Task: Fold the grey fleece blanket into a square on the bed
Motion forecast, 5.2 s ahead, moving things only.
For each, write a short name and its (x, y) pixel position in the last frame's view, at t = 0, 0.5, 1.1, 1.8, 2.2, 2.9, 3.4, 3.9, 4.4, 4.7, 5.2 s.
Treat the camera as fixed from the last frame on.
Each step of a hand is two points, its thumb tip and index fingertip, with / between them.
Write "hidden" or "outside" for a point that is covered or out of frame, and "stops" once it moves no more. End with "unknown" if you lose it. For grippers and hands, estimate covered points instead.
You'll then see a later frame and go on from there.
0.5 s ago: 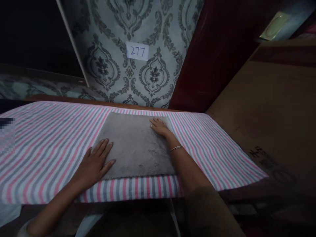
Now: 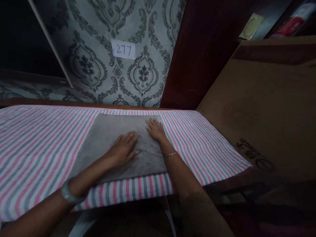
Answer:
left hand: (138, 150)/(138, 136) (147, 160)/(152, 146) (144, 163)/(153, 159) (162, 176)/(172, 162) (162, 175)/(171, 171) (160, 140)/(161, 130) (164, 179)/(175, 165) (144, 135)/(143, 125) (139, 133)/(138, 124) (110, 126)/(110, 120) (128, 128)/(125, 120)

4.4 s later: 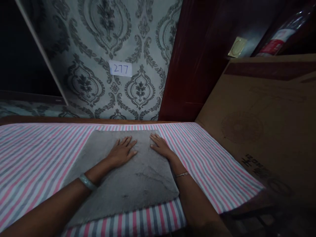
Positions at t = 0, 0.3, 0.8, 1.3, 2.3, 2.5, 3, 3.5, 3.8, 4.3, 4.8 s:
grey fleece blanket: (123, 167) (122, 169) (123, 169) (126, 168) (122, 167) (122, 167) (120, 169) (123, 167) (127, 168) (130, 172) (127, 175)
left hand: (136, 152)/(136, 141) (105, 145)/(106, 138) (124, 147)/(122, 137) (139, 144)/(137, 136) (154, 148)/(152, 138) (160, 159)/(160, 145) outside/(178, 204) (110, 185)/(113, 166) (106, 188)/(110, 168) (101, 194)/(105, 173) (99, 195)/(104, 175)
right hand: (150, 146)/(149, 136) (150, 146)/(148, 137) (150, 146)/(148, 137) (152, 144)/(149, 137) (158, 136)/(155, 132) (159, 135)/(155, 132) (157, 137)/(153, 135) (156, 140)/(153, 136) (157, 143)/(156, 137) (162, 161)/(164, 150) (167, 180)/(172, 166)

